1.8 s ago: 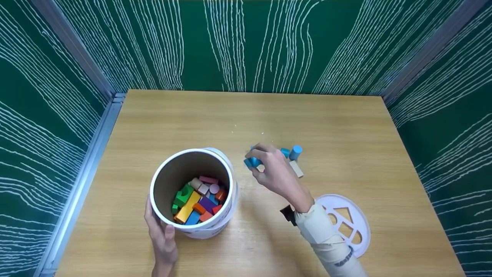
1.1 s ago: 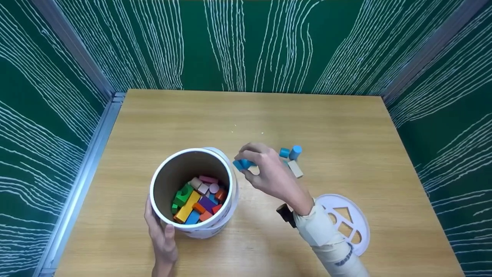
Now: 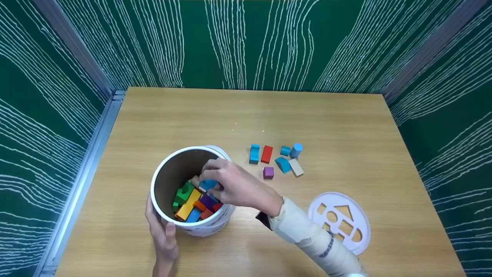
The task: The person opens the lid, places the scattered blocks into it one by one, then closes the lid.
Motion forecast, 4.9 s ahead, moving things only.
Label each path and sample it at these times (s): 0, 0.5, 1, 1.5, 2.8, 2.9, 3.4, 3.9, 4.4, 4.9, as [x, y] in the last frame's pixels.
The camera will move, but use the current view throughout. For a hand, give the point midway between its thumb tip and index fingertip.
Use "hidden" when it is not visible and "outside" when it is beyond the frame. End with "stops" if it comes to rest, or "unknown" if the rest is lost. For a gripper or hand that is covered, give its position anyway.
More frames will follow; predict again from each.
blue triangular block: [208, 185] [205, 191] [205, 193] [205, 194] hidden hidden [214, 195] stops
right hand: [214, 187] [210, 192] [210, 194] [211, 194] [209, 189] [211, 188] [221, 177] [238, 166] [253, 164] [262, 163]

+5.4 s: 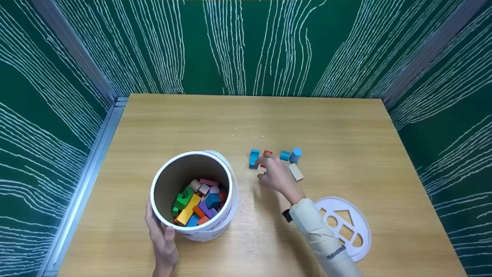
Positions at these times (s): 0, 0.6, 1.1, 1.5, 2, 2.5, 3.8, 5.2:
purple cube block: [268, 177] [268, 177] [267, 177] [270, 175] [274, 168] [274, 161] [256, 159] [204, 186]
right hand: [267, 169] [273, 175] [276, 180] [277, 175] [280, 170] [280, 162] [261, 160] [211, 188]

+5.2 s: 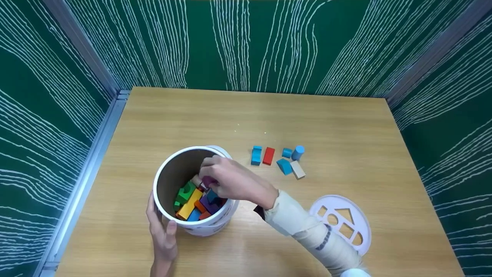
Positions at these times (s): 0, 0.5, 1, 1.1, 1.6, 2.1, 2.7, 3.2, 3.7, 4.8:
purple cube block: [209, 181] [205, 185] [205, 188] [204, 187] [201, 192] stops
right hand: [215, 184] [212, 189] [212, 193] [212, 193] [213, 190] [218, 178] [239, 159] [261, 155] [279, 156] [288, 162]

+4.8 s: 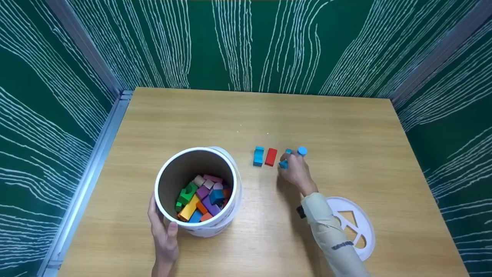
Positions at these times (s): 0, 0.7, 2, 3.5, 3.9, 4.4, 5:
blue half-round block: [284, 165] [283, 168] [282, 155] [252, 155] [230, 161] [212, 173] [206, 185]
right hand: [290, 163] [290, 167] [288, 156] [259, 159] [237, 168] [219, 179] [214, 187]

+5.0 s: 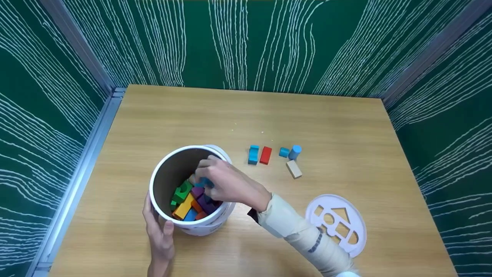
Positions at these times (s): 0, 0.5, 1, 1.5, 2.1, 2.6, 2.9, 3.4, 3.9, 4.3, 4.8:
right hand: [211, 185] [209, 188] [208, 190] [209, 189] [225, 176] [245, 169] [258, 166] [276, 160] [289, 162] [297, 164] [305, 166]

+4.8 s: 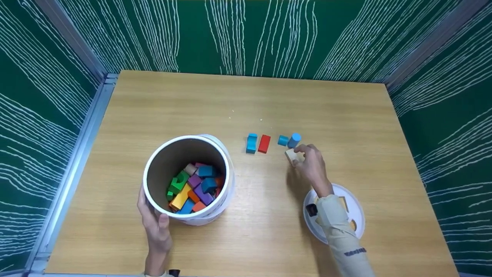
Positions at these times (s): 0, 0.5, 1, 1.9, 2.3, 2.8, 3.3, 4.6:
plain wooden rectangular block: [293, 157] [291, 156] [291, 156] [291, 149] [285, 143] [271, 137] [253, 139] [212, 167]
right hand: [304, 155] [302, 155] [302, 158] [303, 152] [300, 145] [287, 139] [271, 142] [225, 169]

